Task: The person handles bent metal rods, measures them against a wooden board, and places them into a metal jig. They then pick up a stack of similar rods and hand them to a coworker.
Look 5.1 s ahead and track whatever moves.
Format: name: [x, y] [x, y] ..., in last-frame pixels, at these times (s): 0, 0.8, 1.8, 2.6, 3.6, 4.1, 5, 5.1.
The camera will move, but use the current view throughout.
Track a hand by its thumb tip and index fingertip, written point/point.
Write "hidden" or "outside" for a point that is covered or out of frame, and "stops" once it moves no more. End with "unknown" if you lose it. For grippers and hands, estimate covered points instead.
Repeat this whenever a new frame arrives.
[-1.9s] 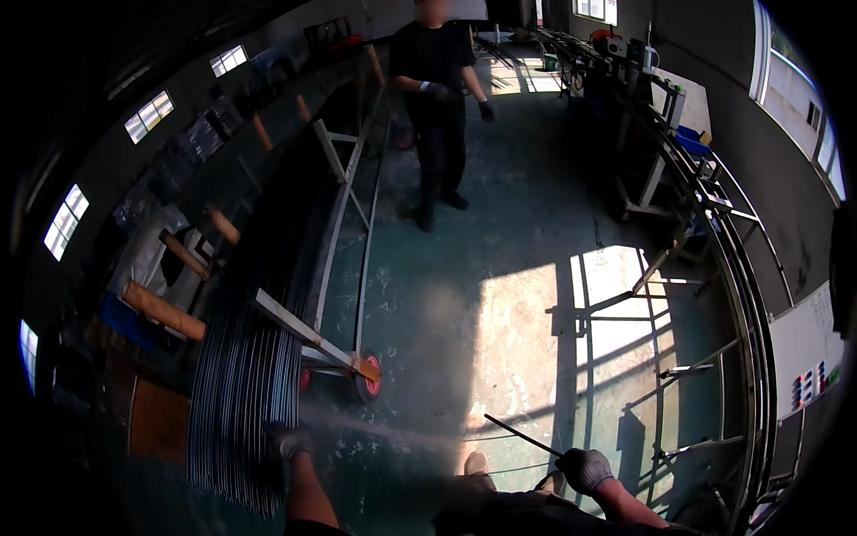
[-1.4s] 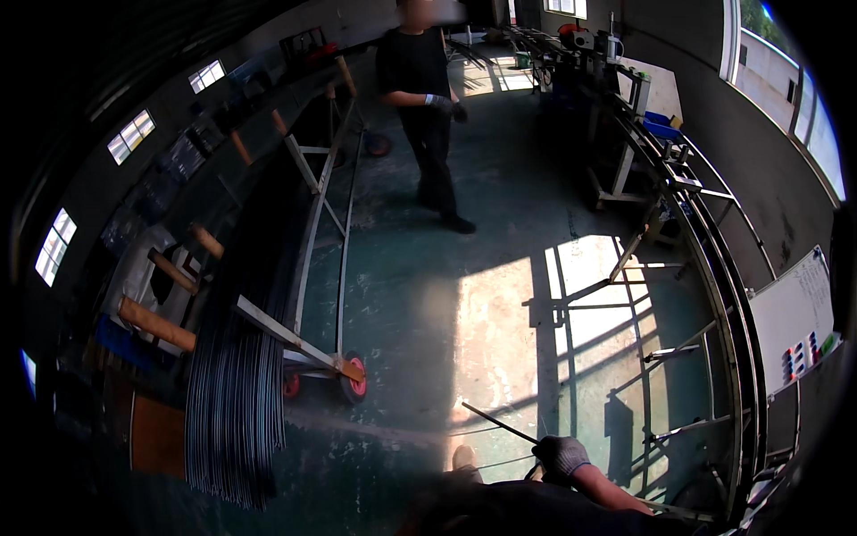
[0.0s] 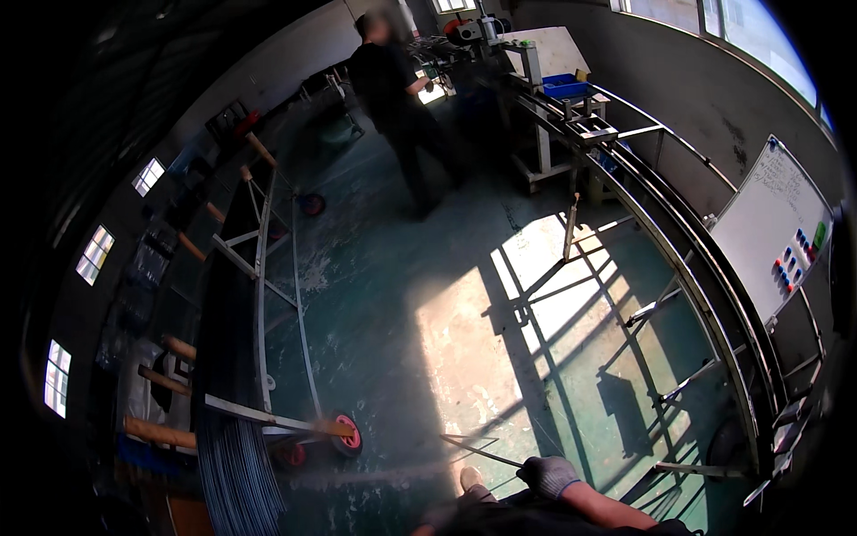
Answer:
U-shaped bent metal rod: [506, 461] [527, 395] [473, 246] [431, 165] [423, 124] [446, 131] [486, 171] [491, 172]
left hand: [454, 507]/[450, 510] [473, 498]/[474, 496] [442, 370]/[443, 374] [425, 272]/[423, 276] [413, 187]/[413, 193] [424, 172]/[426, 174] [482, 180]/[486, 187] [494, 177]/[497, 189]
right hand: [518, 474]/[529, 474] [559, 415]/[564, 418] [490, 251]/[495, 256] [443, 164]/[449, 168] [429, 122]/[433, 128] [445, 133]/[450, 140] [479, 174]/[484, 183] [485, 180]/[490, 188]

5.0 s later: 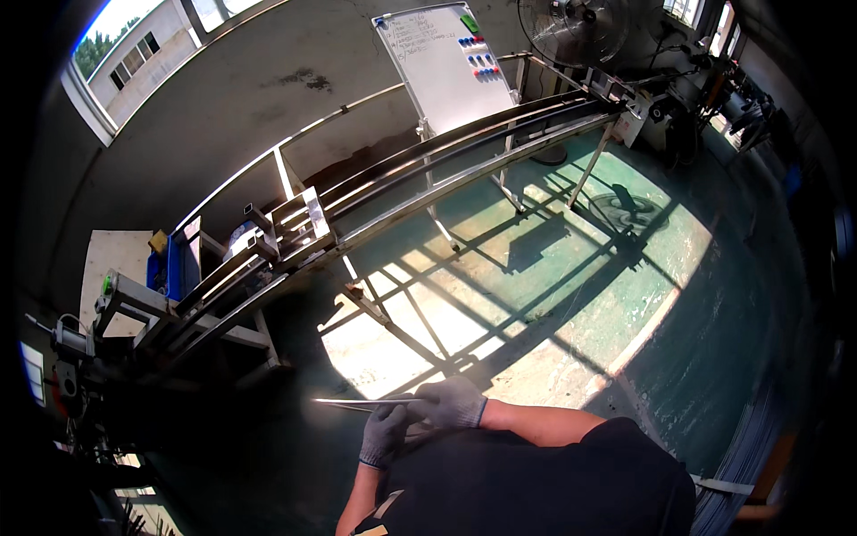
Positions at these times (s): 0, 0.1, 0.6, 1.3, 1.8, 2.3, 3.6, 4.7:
U-shaped bent metal rod: [386, 402] [397, 391] [456, 244] [496, 189] [477, 224] [463, 234] hidden hidden
left hand: [401, 407]/[410, 401] [409, 384]/[422, 380] [463, 226]/[481, 238] [477, 180]/[490, 181] [452, 215]/[457, 212] [471, 235]/[462, 237] [481, 237]/[473, 240] [473, 241]/[464, 242]
right hand: [412, 408]/[417, 401] [430, 395]/[434, 387] [509, 245]/[512, 241] [560, 129]/[561, 125] [557, 124]/[562, 131] stops

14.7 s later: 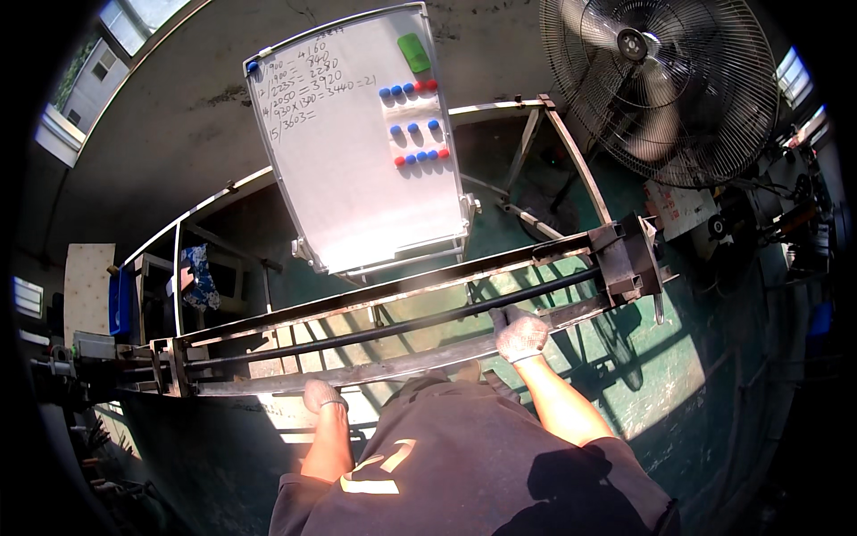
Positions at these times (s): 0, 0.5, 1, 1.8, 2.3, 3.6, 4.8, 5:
U-shaped bent metal rod: hidden [310, 390] [332, 400] [361, 460] [409, 450] [714, 459] [788, 386] [800, 376]
left hand: [329, 398]/[327, 396] [333, 395]/[325, 392] [311, 396]/[318, 399] [353, 471]/[356, 471] [435, 471]/[436, 468] [730, 414]/[726, 416] [788, 336]/[787, 337] [789, 330]/[787, 330]
right hand: [496, 311]/[505, 318] [495, 309]/[504, 316] [491, 308]/[501, 313] [511, 340]/[517, 327] [495, 495]/[495, 471] [734, 477]/[729, 477] [806, 383]/[804, 383] [816, 373]/[814, 374]

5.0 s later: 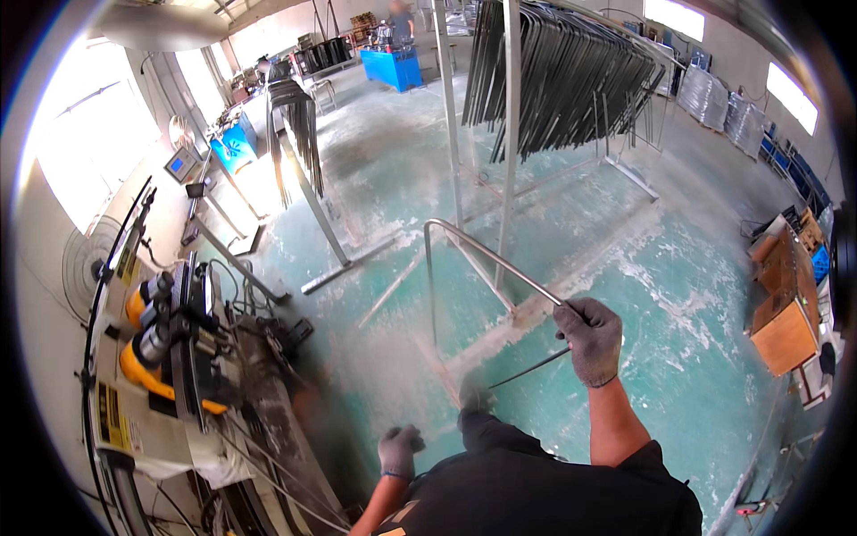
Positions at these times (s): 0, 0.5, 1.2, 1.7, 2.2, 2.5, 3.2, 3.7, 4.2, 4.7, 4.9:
U-shaped bent metal rod: [522, 275] [475, 18] outside [604, 25] [498, 69] [498, 69] hidden hidden hidden hidden hidden
left hand: [411, 427]/[413, 429] [376, 306]/[378, 311] [367, 205]/[367, 209] [365, 166]/[366, 170] [415, 144]/[413, 148] [423, 127]/[422, 129] [460, 94]/[460, 95] [509, 86]/[508, 89] [554, 73]/[554, 75] [595, 62]/[596, 65] [610, 63]/[611, 67]
right hand: [559, 309]/[558, 313] [472, 17]/[486, 21] outside [548, 4]/[568, 3] [435, 34]/[445, 31] [440, 52]/[446, 50] [495, 60]/[497, 59] [517, 62]/[520, 59] [547, 70]/[551, 69] [599, 66]/[608, 63] [613, 66]/[621, 63]

